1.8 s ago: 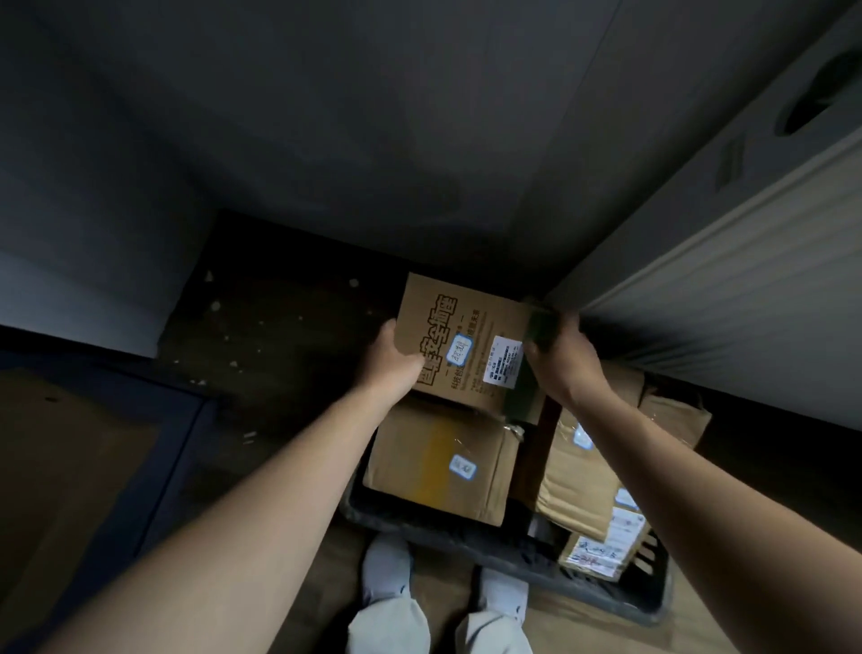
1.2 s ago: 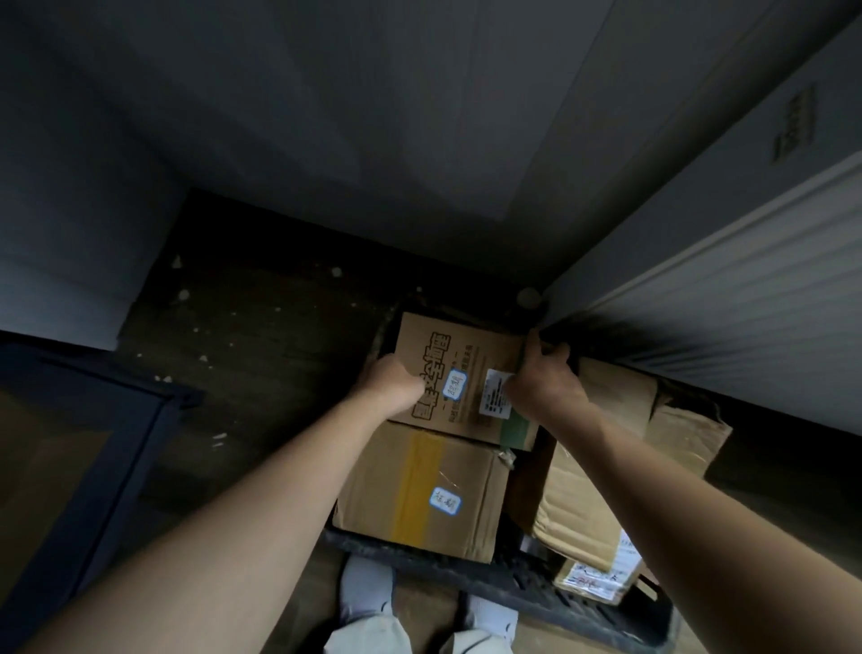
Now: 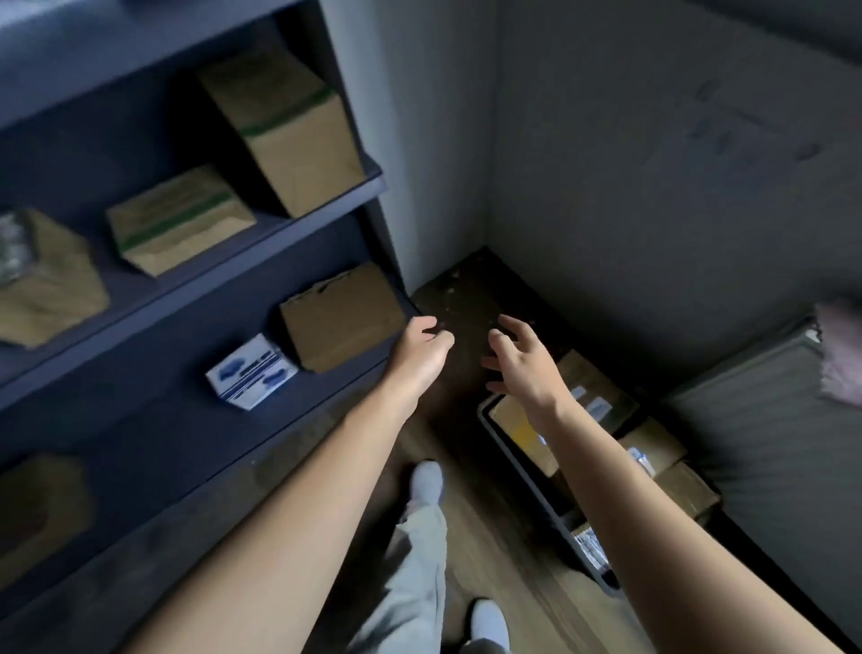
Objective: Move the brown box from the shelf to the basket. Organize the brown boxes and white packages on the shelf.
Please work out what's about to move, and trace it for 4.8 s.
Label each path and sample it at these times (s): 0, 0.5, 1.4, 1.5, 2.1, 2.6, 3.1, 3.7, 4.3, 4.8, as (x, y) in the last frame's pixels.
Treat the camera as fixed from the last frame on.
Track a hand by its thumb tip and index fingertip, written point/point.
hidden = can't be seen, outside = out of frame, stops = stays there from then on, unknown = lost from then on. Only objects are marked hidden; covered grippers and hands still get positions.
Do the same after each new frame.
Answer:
plain brown shoebox: (38, 512) (38, 512) (38, 512) (38, 512) (38, 512) (38, 512) (38, 512) (24, 518) (17, 526) outside
left hand: (448, 336)/(438, 319) outside outside outside outside outside outside outside outside outside
right hand: (493, 330)/(497, 314) (50, 550)/(77, 495) outside outside outside outside outside (8, 550)/(35, 512) outside/(30, 519) outside

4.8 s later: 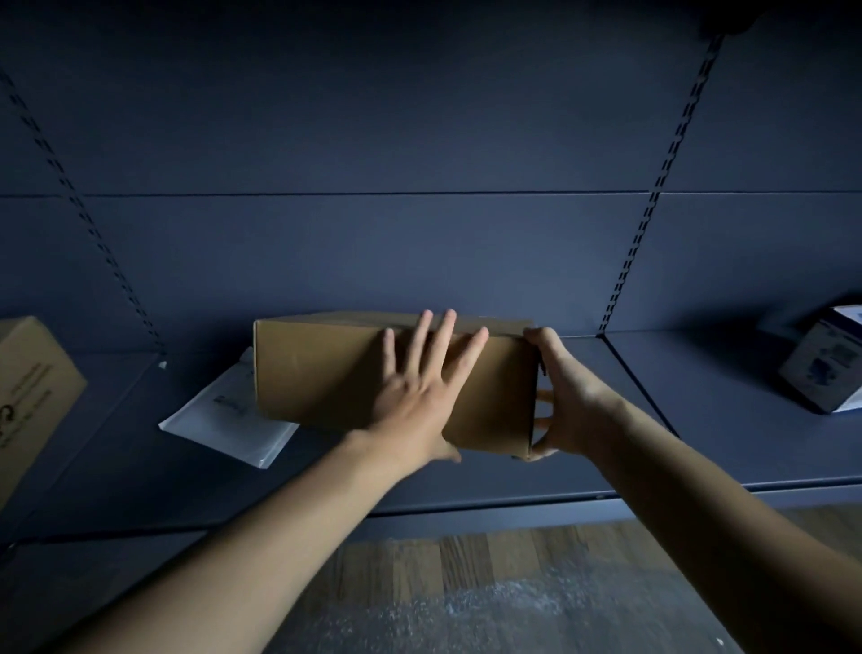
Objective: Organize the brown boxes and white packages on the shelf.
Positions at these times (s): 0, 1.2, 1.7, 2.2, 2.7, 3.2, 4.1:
plain brown shoebox: (396, 380) (455, 385) (414, 370) (406, 376) (450, 400) (448, 355) (443, 373)
left hand: (463, 448)/(478, 320) (369, 449)/(371, 311) (328, 453)/(365, 314) (352, 450)/(398, 322) (361, 462)/(411, 348) (425, 377)/(495, 342) (323, 435)/(355, 340)
right hand: (525, 337)/(515, 367) (559, 335)/(543, 374) (496, 324)/(490, 360) (521, 315)/(506, 353) (548, 340)/(547, 393) (541, 336)/(517, 371) (583, 335)/(560, 365)

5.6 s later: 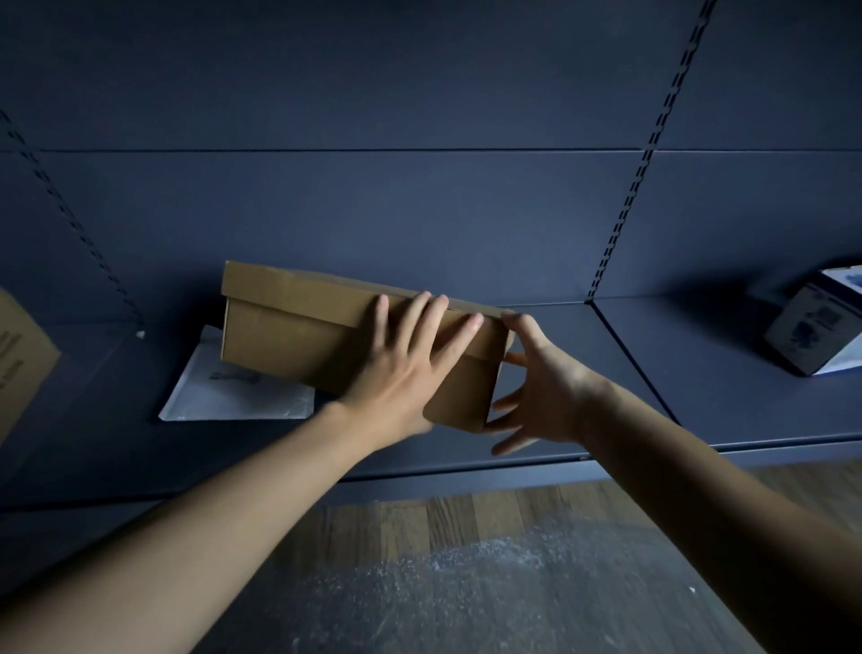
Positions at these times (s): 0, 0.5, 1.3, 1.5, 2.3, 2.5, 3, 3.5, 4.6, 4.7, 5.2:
plain brown shoebox: (364, 344) (432, 356) (432, 344) (397, 350) (441, 350) (428, 338) (429, 318) (433, 314) (451, 337) stops
white bubble mailer: (232, 386) (232, 386) (232, 386) (232, 386) (232, 386) (232, 386) (232, 386) (232, 386) (232, 386) (232, 386) (78, 341)
left hand: (416, 424)/(467, 312) (424, 419)/(442, 305) (417, 430)/(435, 303) (432, 434)/(472, 316) (309, 320)/(305, 338) (282, 292)/(283, 311) (282, 260)/(281, 278) (280, 256)/(283, 274) (264, 332)/(271, 339) (241, 333)/(249, 337) (150, 365)/(156, 377)
right hand: (502, 319)/(498, 359) (574, 301)/(553, 342) (542, 304)/(522, 352) (513, 325)/(505, 369) (578, 321)/(565, 328) (580, 305)/(554, 312) (561, 289)/(548, 277) (561, 275)/(552, 276) (416, 347)/(418, 306) (375, 348)/(378, 304) (258, 358)/(264, 334)

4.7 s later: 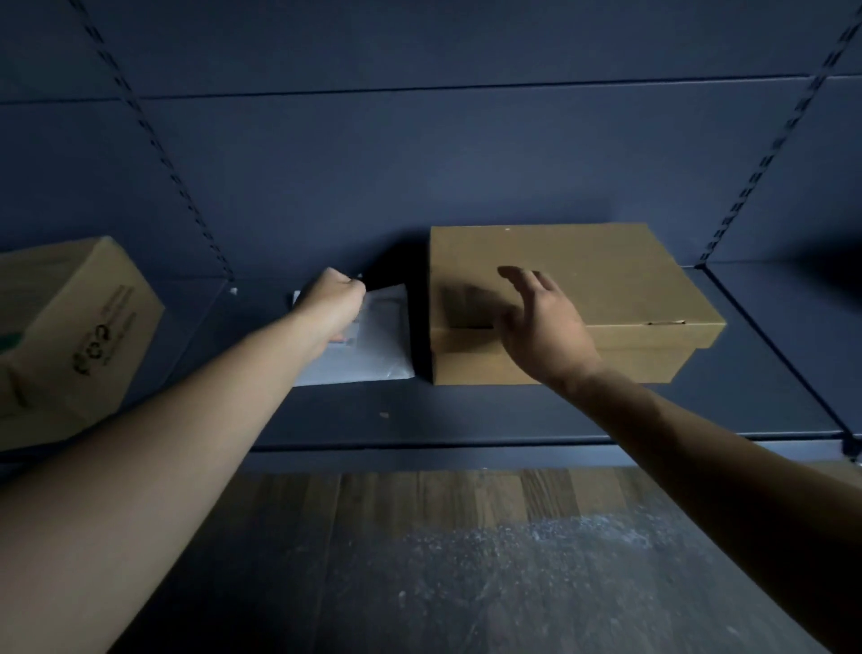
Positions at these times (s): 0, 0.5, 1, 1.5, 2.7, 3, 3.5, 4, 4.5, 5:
white bubble mailer: (358, 337) (337, 331) (339, 334) (326, 347) (271, 283) (248, 245) (290, 286) (305, 325) (282, 332) (282, 332)
left hand: (352, 290)/(361, 294) (262, 320)/(269, 333) (248, 307)/(256, 306) (236, 332)/(238, 332) (220, 285)/(223, 261) (217, 246)/(248, 257) (224, 290)/(226, 303) (225, 313)/(235, 297) (130, 275)/(127, 268) outside
right hand: (500, 309)/(501, 261) (367, 317)/(368, 292) (352, 334)/(384, 310) (335, 343)/(368, 337) (297, 280)/(319, 253) (204, 286)/(232, 260) (322, 275)/(332, 281) (357, 321)/(378, 303) (213, 300)/(226, 288) (27, 302)/(79, 294)

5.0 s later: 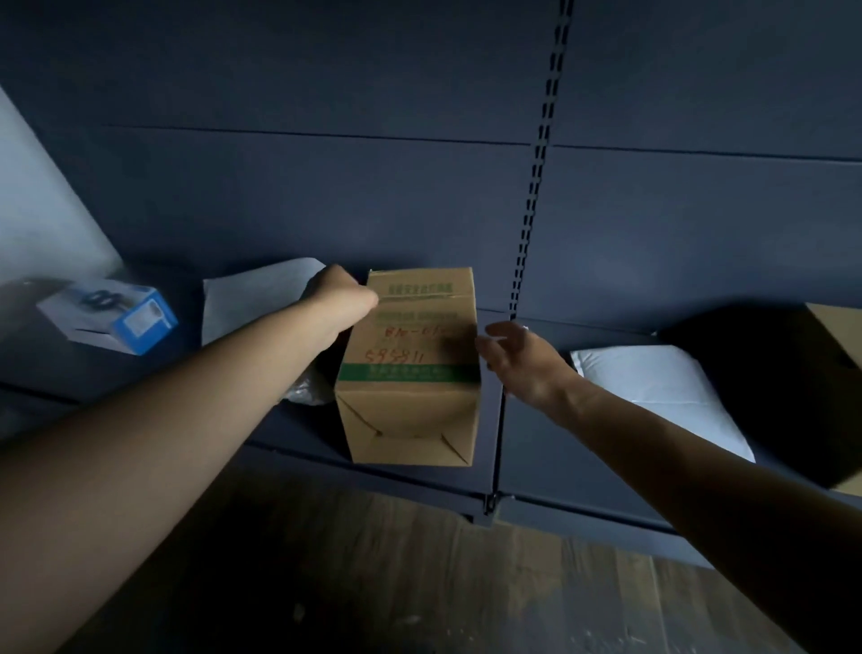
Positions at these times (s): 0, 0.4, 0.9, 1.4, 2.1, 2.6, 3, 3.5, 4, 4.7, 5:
brown box with green stripe: (412, 364) (417, 353) (462, 320) (452, 294) (423, 326) (448, 328) (441, 307) (448, 291) (406, 309) (450, 312) (442, 339)
left hand: (371, 301)/(369, 303) (392, 325)/(379, 335) (406, 304)/(398, 300) (435, 281)/(415, 299) (351, 332)/(360, 314) (386, 320)/(391, 280) (395, 329)/(383, 308) (385, 365)/(386, 323) (396, 314)/(354, 282) (423, 303)/(408, 283) (404, 327)/(403, 323)
right hand: (476, 334)/(486, 328) (460, 326)/(463, 346) (544, 331)/(524, 345) (527, 309)/(512, 311) (465, 320)/(482, 328) (527, 297)/(495, 342) (483, 365)/(494, 308) (443, 363)/(481, 310) (472, 336)/(469, 304) (483, 320)/(501, 305) (513, 306)/(493, 288)

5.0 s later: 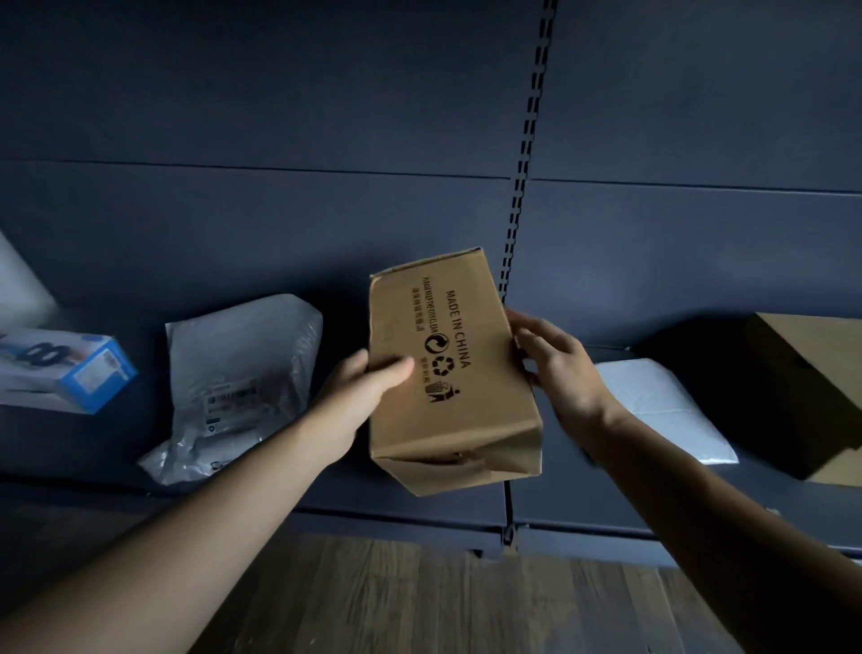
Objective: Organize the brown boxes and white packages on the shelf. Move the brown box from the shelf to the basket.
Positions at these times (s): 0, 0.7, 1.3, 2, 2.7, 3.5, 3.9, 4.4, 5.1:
brown box with green stripe: (451, 371) (448, 350) (446, 405) (472, 402) (456, 396) (663, 394) hidden hidden hidden
left hand: (414, 361)/(409, 357) (393, 356)/(378, 316) (439, 372)/(426, 356) (441, 375)/(427, 350) (391, 363)/(376, 364) (593, 378)/(526, 366) unknown
right hand: (520, 333)/(497, 317) (487, 361)/(516, 347) (498, 371)/(515, 379) (536, 369)/(551, 400) (518, 359)/(519, 348) (808, 372)/(814, 350) unknown

